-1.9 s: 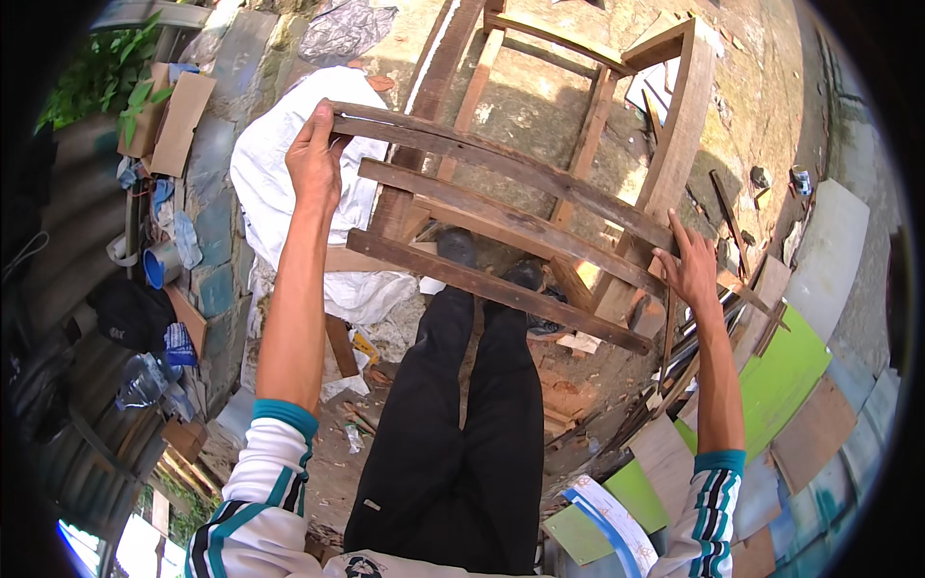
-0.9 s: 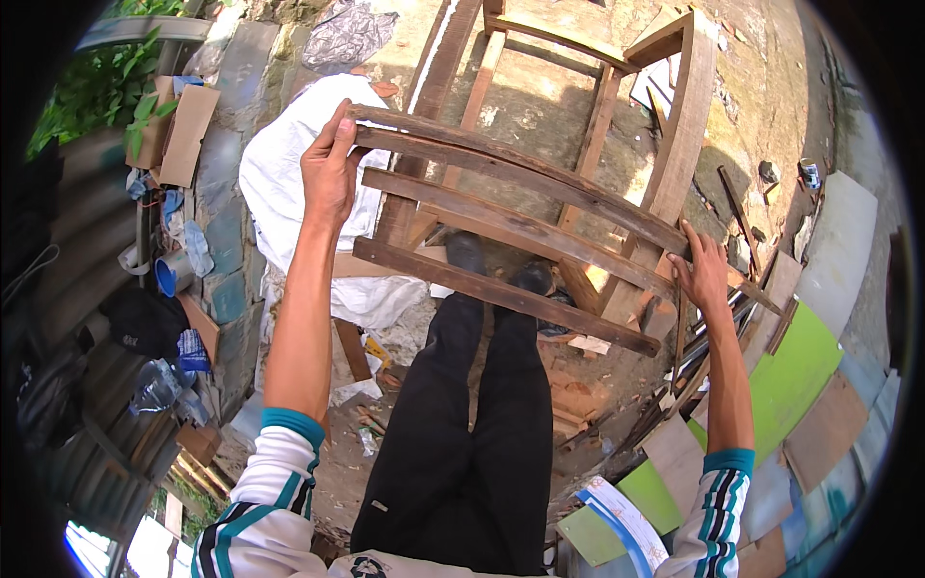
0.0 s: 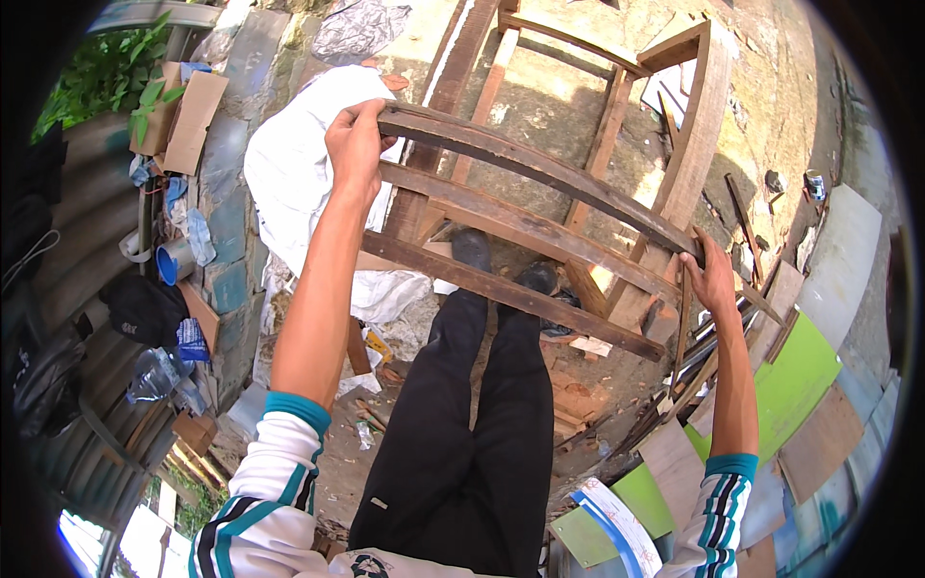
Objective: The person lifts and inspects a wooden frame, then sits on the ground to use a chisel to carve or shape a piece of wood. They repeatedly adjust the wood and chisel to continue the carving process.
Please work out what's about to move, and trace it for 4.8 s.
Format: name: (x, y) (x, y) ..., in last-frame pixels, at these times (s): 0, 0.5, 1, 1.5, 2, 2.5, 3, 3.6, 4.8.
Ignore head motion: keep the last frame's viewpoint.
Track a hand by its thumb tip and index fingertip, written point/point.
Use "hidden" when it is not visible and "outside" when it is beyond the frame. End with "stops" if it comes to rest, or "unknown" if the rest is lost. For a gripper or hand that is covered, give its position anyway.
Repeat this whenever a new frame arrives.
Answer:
long dark wooden slat with pointed end: (569, 179) (573, 180) (568, 183) (572, 188) (577, 186) (577, 183) (600, 194) (627, 208) (646, 226)
left hand: (378, 100)/(380, 106) (383, 95)/(384, 106) (380, 100)/(384, 97) (391, 102)/(393, 114) (396, 108)/(403, 106) (395, 107)/(403, 100) (387, 100)/(392, 98) (376, 78)/(386, 94) (351, 78)/(354, 99)
right hand: (685, 256)/(699, 228) (686, 251)/(697, 233) (677, 261)/(695, 241) (675, 260)/(695, 241) (676, 252)/(696, 233) (676, 251)/(693, 230) (669, 254)/(688, 228) (686, 261)/(706, 243) (721, 265)/(711, 260)

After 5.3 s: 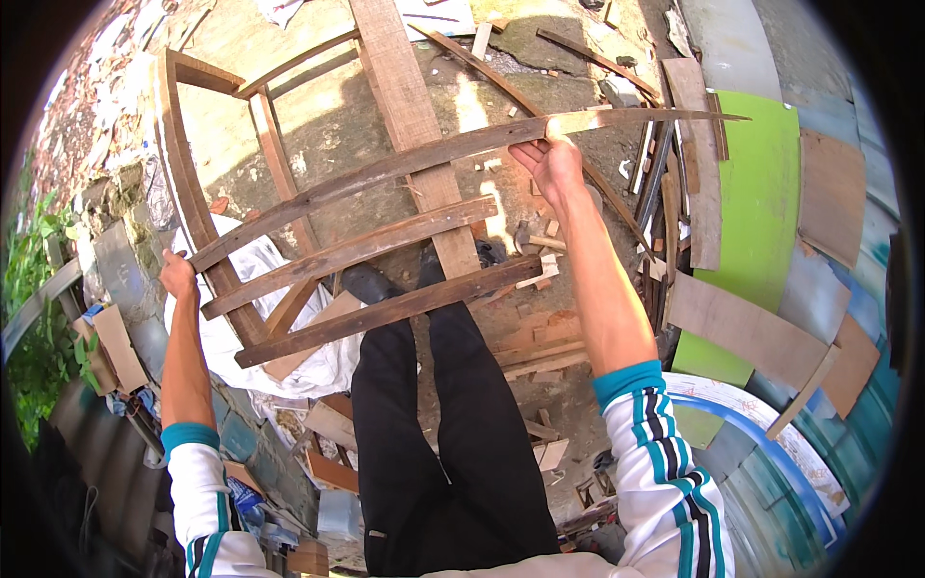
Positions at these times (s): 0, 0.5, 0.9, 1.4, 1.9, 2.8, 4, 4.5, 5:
long dark wooden slat with pointed end: (439, 153) (403, 165) (370, 168) (372, 167) (370, 168) (367, 158) (426, 143) (390, 149) (385, 204)
left hand: (166, 250)/(185, 256) (169, 246)/(192, 249) (168, 240)/(194, 243) (173, 235)/(180, 237) (301, 183)/(285, 204) (289, 167)/(286, 193) (279, 185)/(268, 202) (266, 212)/(245, 203) (198, 268)/(206, 297)
right hand: (549, 122)/(528, 125) (510, 155)/(510, 112) (511, 140)/(508, 108) (510, 145)/(507, 110) (512, 143)/(507, 109) (498, 129)/(496, 98) (474, 155)/(475, 104) (489, 135)/(498, 107) (519, 165)/(527, 128)

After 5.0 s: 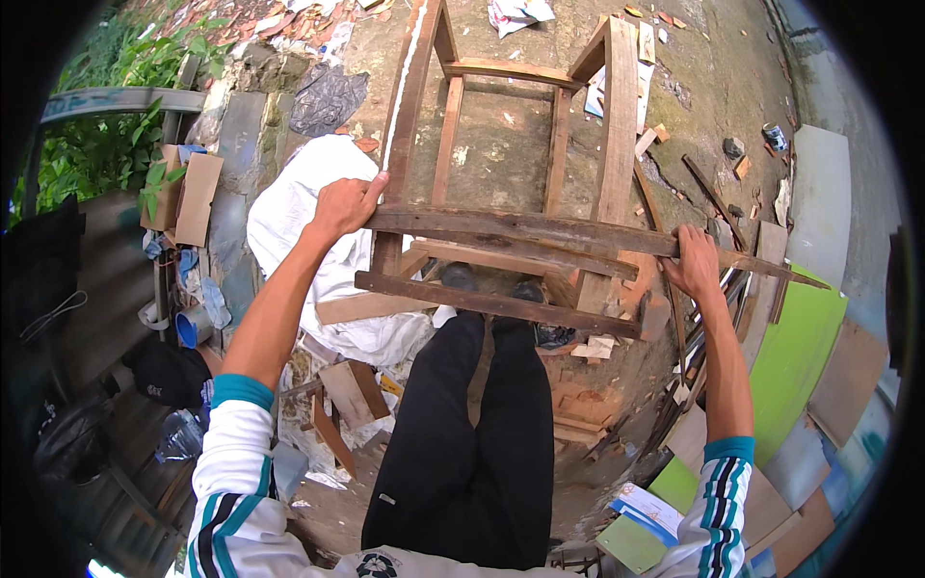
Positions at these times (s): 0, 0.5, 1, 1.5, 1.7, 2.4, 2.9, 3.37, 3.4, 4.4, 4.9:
long dark wooden slat with pointed end: (578, 233) (545, 261) (552, 279) (598, 257) (603, 228) (636, 251) (644, 274) (665, 311) (666, 313) (678, 396) (675, 461)
thin brown wooden strip: hidden hidden hidden hidden hidden (600, 278) (612, 294) (612, 319) (613, 321) (627, 202) (694, 425)
left hand: (387, 178)/(363, 207) (362, 230)/(330, 259) (381, 274)/(351, 304) (427, 316)/(406, 329) (436, 322)/(414, 336) (499, 332)/(473, 352) (498, 317)/(465, 336) (516, 313)/(482, 323) (517, 310)/(483, 320) (551, 188)/(514, 223) (648, 463)/(637, 441)
right hand: (660, 257)/(677, 235) (649, 261)/(662, 251) (666, 250)/(673, 244) (690, 226)/(712, 202) (649, 249)/(645, 257) (512, 333)/(504, 349) (517, 333)/(505, 341) (543, 343)/(529, 353) (545, 346)/(531, 356) (592, 453)/(581, 452) (591, 498)/(577, 493)

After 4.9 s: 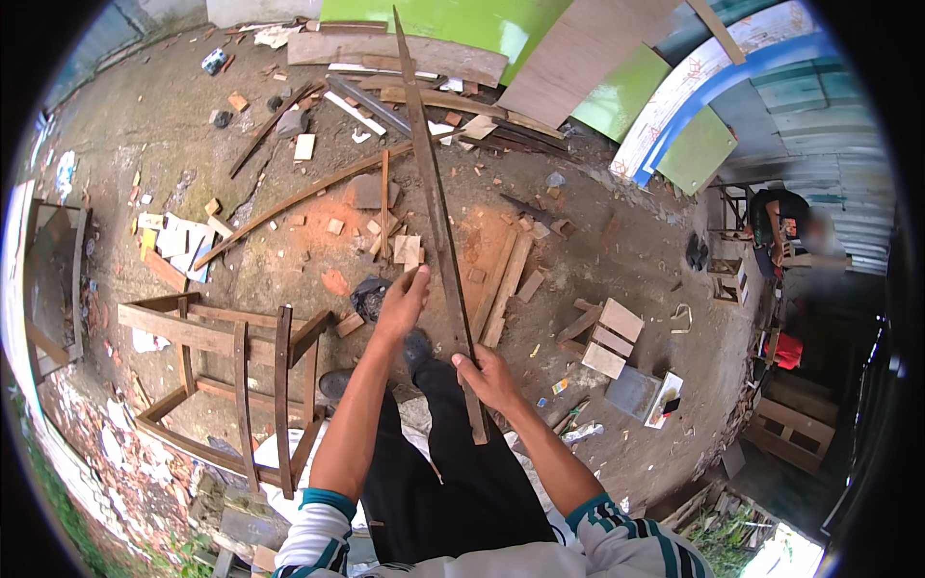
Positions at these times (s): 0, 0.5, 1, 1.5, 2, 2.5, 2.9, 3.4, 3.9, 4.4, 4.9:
long dark wooden slat with pointed end: (437, 217) (415, 189) (334, 221) (283, 280) (269, 332) (248, 357) (234, 356) (237, 359) (221, 392) stops
left hand: (424, 271)/(417, 272) (423, 298)/(410, 303) (305, 385)/(291, 369) (266, 416)/(251, 401) (249, 425)/(249, 419) (247, 471)/(248, 464) (246, 492)/(249, 488) (245, 502)/(244, 501) (231, 475)/(234, 474) (232, 470)/(233, 478) (234, 472)/(242, 471)
right hand: (454, 357)/(458, 363) (430, 370)/(440, 362) (364, 283)/(341, 237) (296, 283)/(285, 282) (286, 292)/(271, 287) (259, 289)/(241, 283) (235, 290)/(216, 292) (232, 303)/(216, 301) (220, 302)/(215, 294) (225, 306)/(214, 295) (223, 310)/(213, 297)

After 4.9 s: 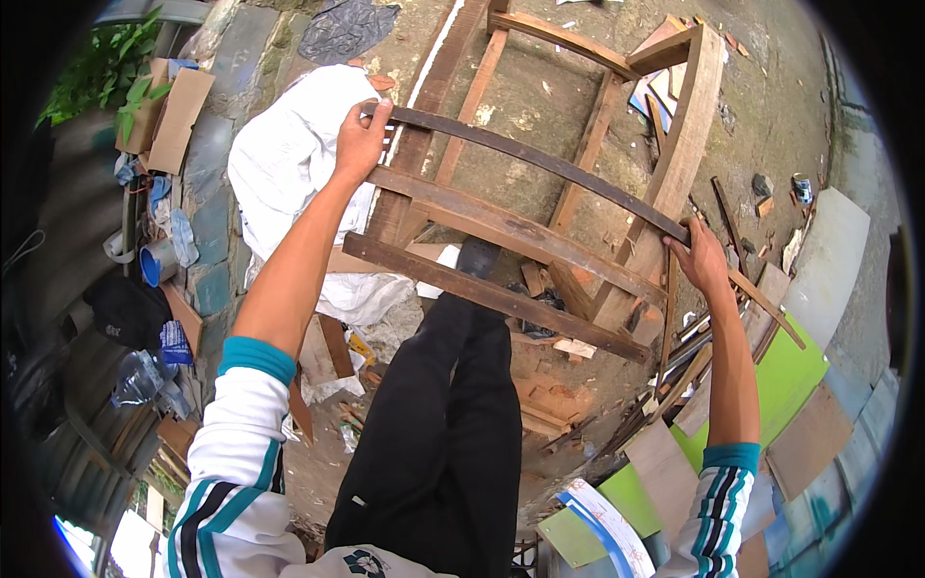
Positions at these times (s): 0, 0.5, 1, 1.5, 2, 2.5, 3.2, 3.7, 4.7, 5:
long dark wooden slat with pointed end: (581, 176) (647, 239) (595, 430) (605, 540) (538, 540) (598, 499) (691, 334) (688, 287) (667, 337) (699, 374)
left hand: (390, 102)/(379, 104) (367, 108)/(359, 110) (478, 282)/(485, 263) (498, 497)/(623, 442) (344, 429)/(509, 462) (485, 386)/(566, 355) (629, 404)/(627, 407) (599, 386)/(596, 389) (632, 402)/(626, 400) (711, 390)/(699, 377)
right hand: (669, 240)/(685, 227) (694, 284)/(709, 271) (595, 452)/(631, 449) (598, 541)/(636, 546) (523, 538)/(558, 529) (586, 516)/(613, 499) (671, 399)/(678, 398) (682, 312)/(692, 312) (665, 393)/(676, 391) (678, 459)/(690, 460)

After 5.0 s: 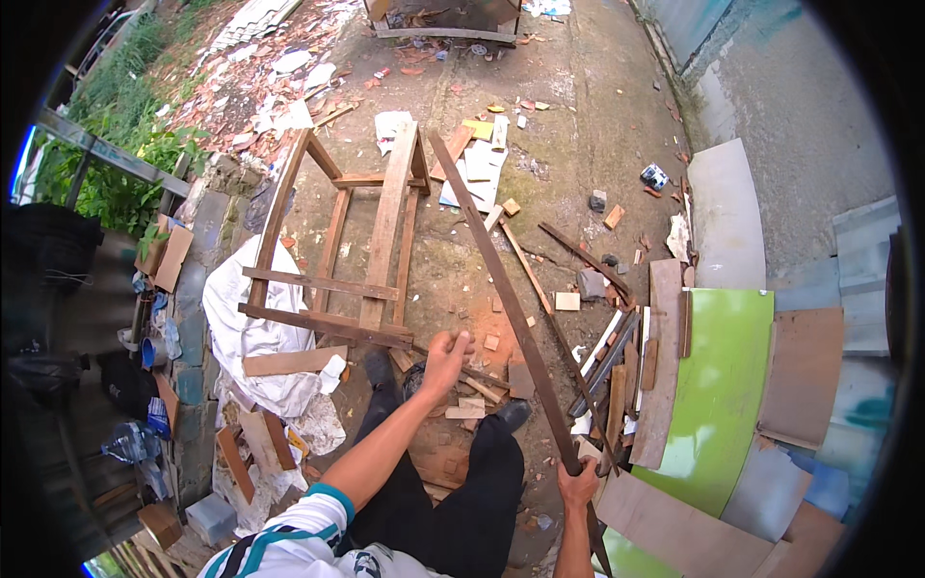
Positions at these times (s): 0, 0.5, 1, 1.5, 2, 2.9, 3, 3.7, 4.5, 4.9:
long dark wooden slat with pointed end: (535, 361) (380, 305) (261, 295) (263, 279) (250, 294) (320, 271) (320, 266) (357, 253) (359, 236) (368, 236)
left hand: (471, 331)/(474, 334) (299, 255)/(335, 265) (242, 288)/(270, 298) (147, 271)/(179, 254) (147, 265)/(160, 256) (216, 246)/(202, 240) (217, 242)/(203, 236) (268, 240)/(269, 245) (272, 224)/(273, 229) (271, 225)/(271, 231)
right hand: (562, 460)/(583, 460) (523, 437)/(548, 416) (304, 348)/(329, 329) (296, 337)/(319, 326) (308, 326)/(321, 301) (412, 307)/(421, 281) (416, 303)/(424, 277) (415, 270)/(419, 252) (419, 250)/(423, 235) (418, 253)/(429, 232)

